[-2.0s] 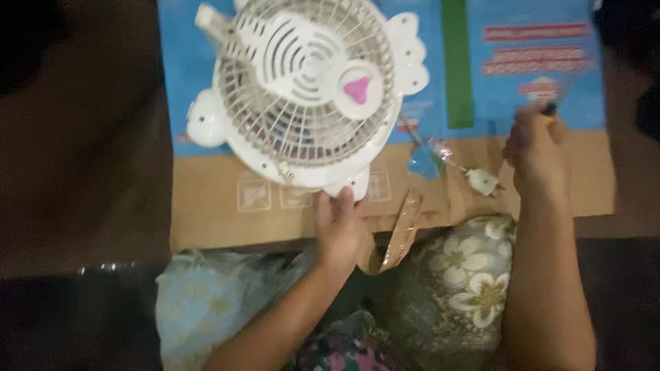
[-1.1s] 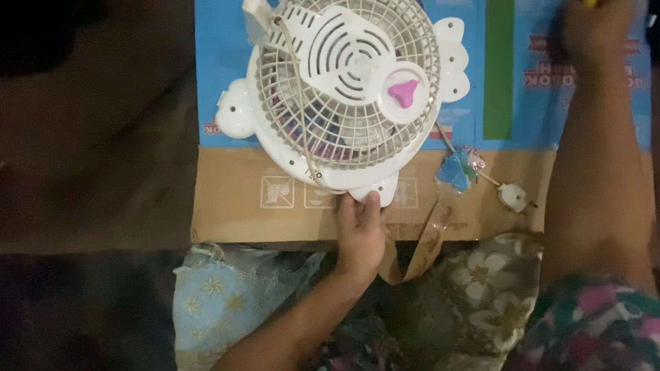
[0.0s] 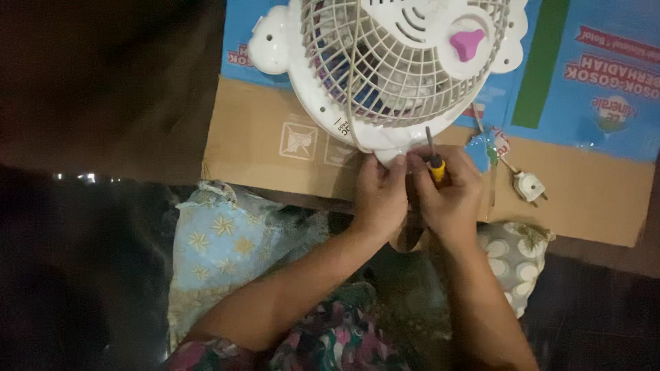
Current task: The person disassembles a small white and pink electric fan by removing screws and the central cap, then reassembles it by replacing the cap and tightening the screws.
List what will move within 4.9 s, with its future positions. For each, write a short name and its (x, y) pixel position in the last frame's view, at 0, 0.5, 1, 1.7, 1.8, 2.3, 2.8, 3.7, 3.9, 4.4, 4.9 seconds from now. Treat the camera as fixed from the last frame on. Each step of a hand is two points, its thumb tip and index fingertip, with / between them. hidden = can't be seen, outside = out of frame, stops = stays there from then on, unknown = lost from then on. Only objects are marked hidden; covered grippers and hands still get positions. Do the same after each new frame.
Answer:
white and pink electric fan: (399, 52) (404, 52) (405, 52) (412, 49) (412, 50) stops
yellow-handled screwdriver: (436, 165) (483, 165) (454, 175) (444, 162) (443, 162) (436, 160) (445, 157) (447, 162) stops
left hand: (401, 157)/(402, 147) (407, 157)/(404, 147) (409, 158)/(407, 149) stops
right hand: (414, 161)/(420, 152) (471, 178)/(473, 151) (468, 196)/(461, 170) (453, 178)/(451, 142) (455, 179)/(454, 146) (455, 178)/(478, 152) (459, 163)/(487, 172) (469, 178)/(482, 142) (463, 177)/(491, 163) (468, 181)/(501, 162) (473, 173)/(505, 174)

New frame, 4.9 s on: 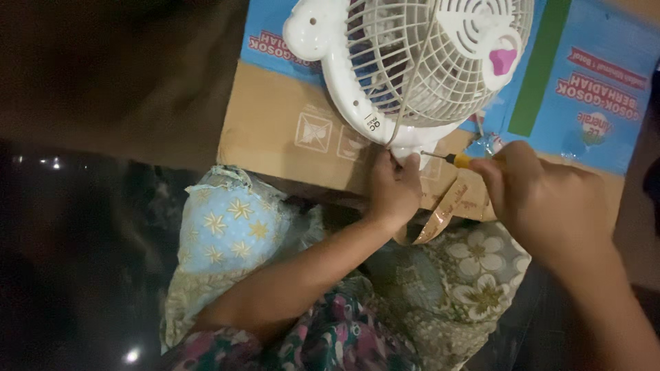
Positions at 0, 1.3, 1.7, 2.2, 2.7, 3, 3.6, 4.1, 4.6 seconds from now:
white and pink electric fan: (427, 57) (425, 54) (420, 57) (416, 29) outside (418, 1) (418, 16) (417, 25) (419, 26)
yellow-handled screwdriver: (460, 161) (459, 160) (455, 163) (578, 145) (644, 46) (617, 3) (558, 107) (490, 121) (477, 134)
left hand: (416, 154)/(411, 145) (414, 154)/(404, 141) (413, 154)/(407, 148) (387, 142)/(385, 133) (390, 128)/(390, 119) (417, 122)/(415, 118) (417, 116)/(414, 103) (411, 120)/(415, 112) (411, 121)/(408, 110)
right hand: (480, 170)/(509, 172) (476, 177)/(494, 151) (471, 172)/(500, 177) (615, 152)/(561, 162) (629, 32)/(620, 48) (605, 13)/(605, 17) (515, 105)/(512, 103) (454, 112)/(452, 111) (449, 116)/(449, 112)

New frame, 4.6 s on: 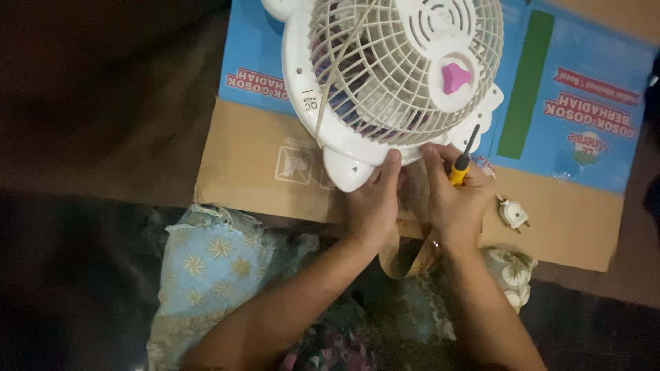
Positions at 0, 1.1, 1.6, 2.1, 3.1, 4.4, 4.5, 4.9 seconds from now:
white and pink electric fan: (395, 67) (397, 67) (400, 68) (400, 73) (408, 71) (401, 71) (409, 72) (402, 71)
yellow-handled screwdriver: (460, 169) (497, 175) (480, 166) (470, 160) (470, 151) (464, 150) (465, 158) (463, 151)
left hand: (393, 157)/(391, 145) (396, 153)/(395, 148) (397, 159)/(389, 148) (397, 158)/(390, 142) (403, 161)/(396, 154) (398, 157)/(398, 147) (403, 162)/(401, 158) (398, 157)/(397, 147)
right hand: (430, 152)/(431, 148) (505, 188)/(515, 174) (485, 183)/(485, 159) (478, 177)/(476, 158) (494, 155)/(520, 141) (492, 143)/(508, 117) (489, 148)/(496, 130) (482, 148)/(504, 142)

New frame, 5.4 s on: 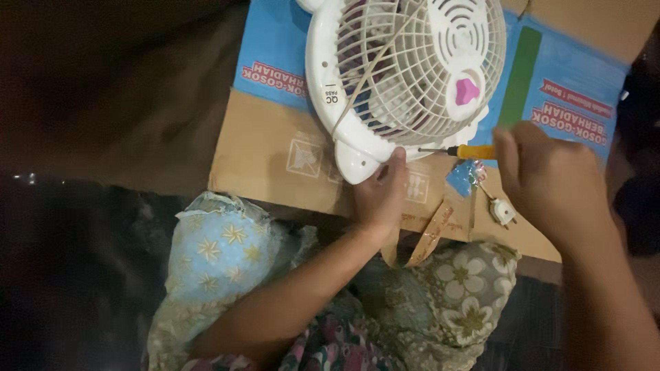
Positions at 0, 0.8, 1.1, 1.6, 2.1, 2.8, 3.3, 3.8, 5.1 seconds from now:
white and pink electric fan: (407, 70) (405, 69) (405, 69) (398, 68) (394, 58) (399, 47) (405, 46) stops
yellow-handled screwdriver: (467, 151) (461, 149) (464, 151) (459, 155) (457, 145) hidden hidden hidden (494, 84)
left hand: (399, 154)/(399, 147) (398, 153)/(399, 146) (397, 152)/(402, 156) (391, 150)/(393, 148) (389, 146)/(390, 156) (392, 145)/(396, 141) (394, 143)/(392, 138) (394, 139)/(400, 158) (396, 142)/(389, 131)
right hand: (490, 141)/(507, 141) (484, 160)/(493, 132) (493, 135)/(502, 133) (492, 136)/(494, 140) (483, 124)/(492, 142) (477, 104)/(472, 77) (467, 91)/(469, 78) (456, 83)/(476, 77) (466, 63)/(486, 68)

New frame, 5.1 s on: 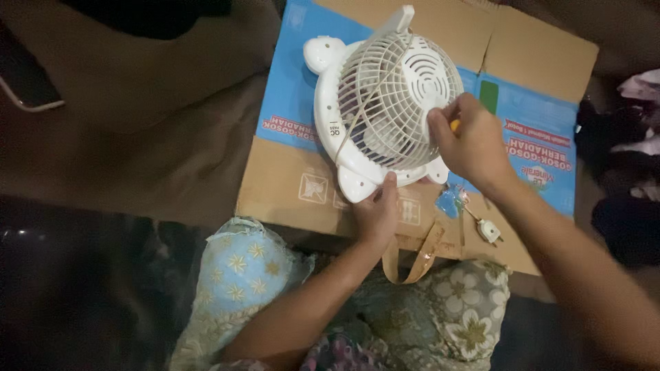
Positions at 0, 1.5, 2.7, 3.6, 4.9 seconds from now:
white and pink electric fan: (390, 106) (388, 108) (384, 103) (387, 103) (479, 91)
yellow-handled screwdriver: (455, 126) hidden (441, 166) (441, 185) (516, 182)
left hand: (390, 176)/(384, 169) (389, 175)/(395, 182) (386, 171)/(385, 166) (381, 169)/(378, 160) (400, 139)/(421, 115)
right hand: (432, 113)/(448, 116) (429, 109)/(446, 119) (517, 140)/(482, 156) (461, 178)/(477, 205) (517, 192)/(488, 198)

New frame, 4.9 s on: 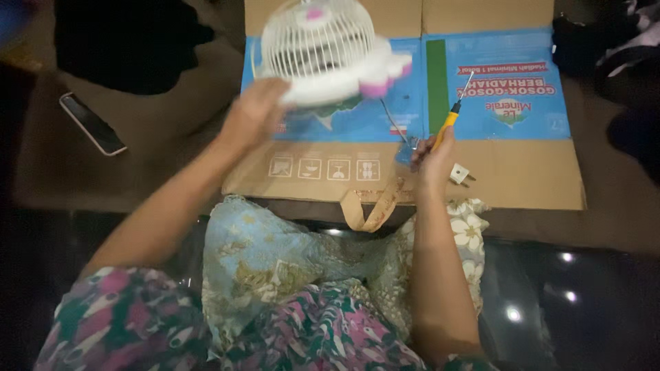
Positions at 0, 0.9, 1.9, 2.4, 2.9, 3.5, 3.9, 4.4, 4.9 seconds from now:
white and pink electric fan: (322, 54) (327, 22) (298, 28) hidden hidden (329, 61) (322, 23) (318, 29) (327, 52)
yellow-handled screwdriver: (450, 120) (424, 120) (390, 126) (564, 40) (565, 34) (566, 29) (410, 139) (423, 143) (334, 199)
white power plug with cord: (459, 174) (459, 174) (459, 174) (475, 145) (511, 144) (550, 143) hidden hidden hidden
left hand: (288, 109)/(286, 85) (281, 50)/(276, 29) outside unknown
right hand: (455, 128)/(433, 144) (412, 129)/(391, 136) (387, 143)/(400, 140) (531, 74)/(537, 63) (570, 42)/(574, 35) (515, 86)/(519, 83) (410, 153)/(407, 148) (408, 158)/(404, 160) (359, 200)/(357, 189)

